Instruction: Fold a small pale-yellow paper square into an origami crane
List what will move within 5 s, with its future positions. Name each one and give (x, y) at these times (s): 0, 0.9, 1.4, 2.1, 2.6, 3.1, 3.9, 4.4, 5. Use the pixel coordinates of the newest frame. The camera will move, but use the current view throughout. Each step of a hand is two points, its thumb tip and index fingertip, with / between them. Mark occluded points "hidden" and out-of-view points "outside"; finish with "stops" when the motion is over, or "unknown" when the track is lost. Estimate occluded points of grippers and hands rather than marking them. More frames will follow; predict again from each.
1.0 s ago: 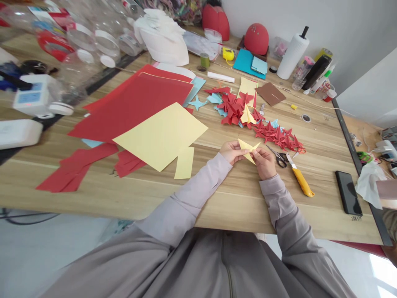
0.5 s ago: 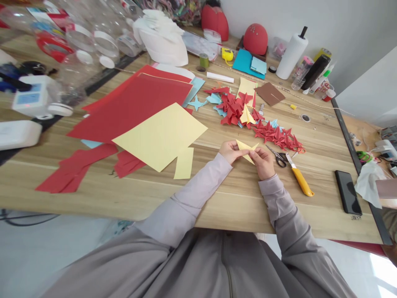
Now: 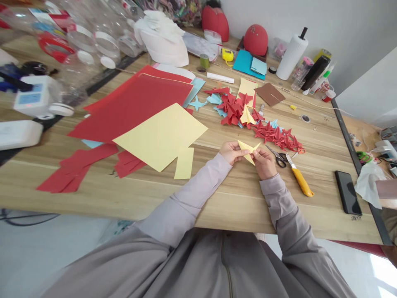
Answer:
small pale-yellow folded origami paper: (249, 151) (250, 151) (256, 151) (258, 153) (253, 155) stops
left hand: (251, 153)/(251, 147) (252, 156)/(247, 148) (248, 146)/(249, 143) (255, 157)/(254, 154) (253, 150)/(249, 150) (253, 150)/(246, 149) (252, 149)/(246, 149) (252, 149)/(242, 146) (254, 152)/(248, 149)

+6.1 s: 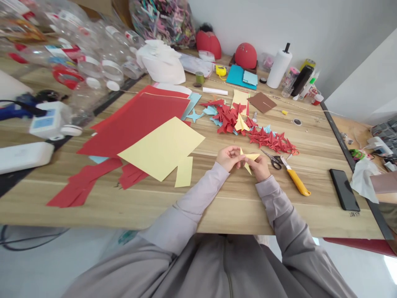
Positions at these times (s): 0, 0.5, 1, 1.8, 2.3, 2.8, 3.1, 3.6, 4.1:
small pale-yellow folded origami paper: (247, 159) (244, 161) (244, 164) (247, 161) (252, 157) (248, 154) (246, 148) (244, 150) (244, 151)
left hand: (248, 156)/(242, 151) (237, 153)/(237, 151) (240, 157)/(237, 156) (244, 160)/(241, 153) (243, 158)/(243, 152) (245, 154)/(243, 153) (245, 149)/(241, 147) (245, 151)/(241, 149) (245, 153)/(241, 151)
right hand: (244, 159)/(245, 161) (241, 163)/(242, 164) (238, 165)/(240, 166) (243, 162)/(244, 162) (248, 157)/(248, 159) (245, 157)/(245, 155) (246, 152)/(245, 152) (243, 154)/(243, 156) (241, 157)/(245, 158)

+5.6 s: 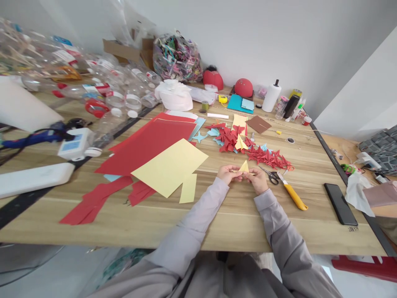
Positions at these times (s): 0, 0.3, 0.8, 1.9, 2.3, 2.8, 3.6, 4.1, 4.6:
left hand: (244, 173)/(240, 169) (243, 169)/(239, 162) (245, 171)/(245, 167) (240, 166)/(237, 162) (240, 166)/(236, 163) (238, 165)/(234, 163) (242, 167)/(239, 166) stops
right hand: (244, 172)/(246, 174) (246, 170)/(247, 163) (249, 169)/(251, 165) (238, 178)/(236, 175) (239, 177)/(239, 178) (238, 178)/(240, 178) (245, 171)/(243, 175) stops

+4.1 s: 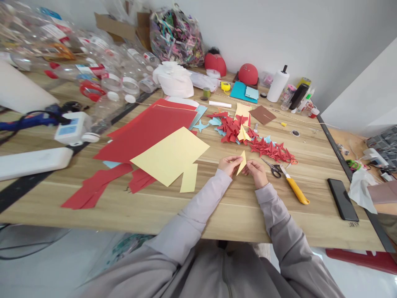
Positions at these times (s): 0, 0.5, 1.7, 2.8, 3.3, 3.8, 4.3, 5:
left hand: (244, 159)/(241, 158) (244, 159)/(242, 158) (247, 162)/(244, 160) stops

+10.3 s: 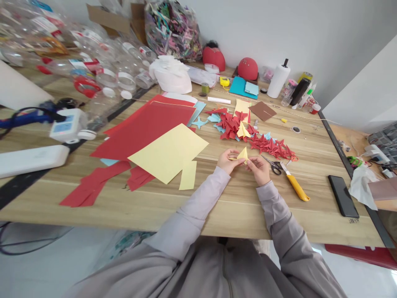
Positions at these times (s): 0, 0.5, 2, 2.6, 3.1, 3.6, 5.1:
right hand: (248, 161)/(248, 161) (247, 161)/(247, 162) (245, 162)/(247, 165) (244, 162)/(243, 165) (243, 163)/(243, 165) (242, 164)/(241, 167) (247, 159)/(247, 164)

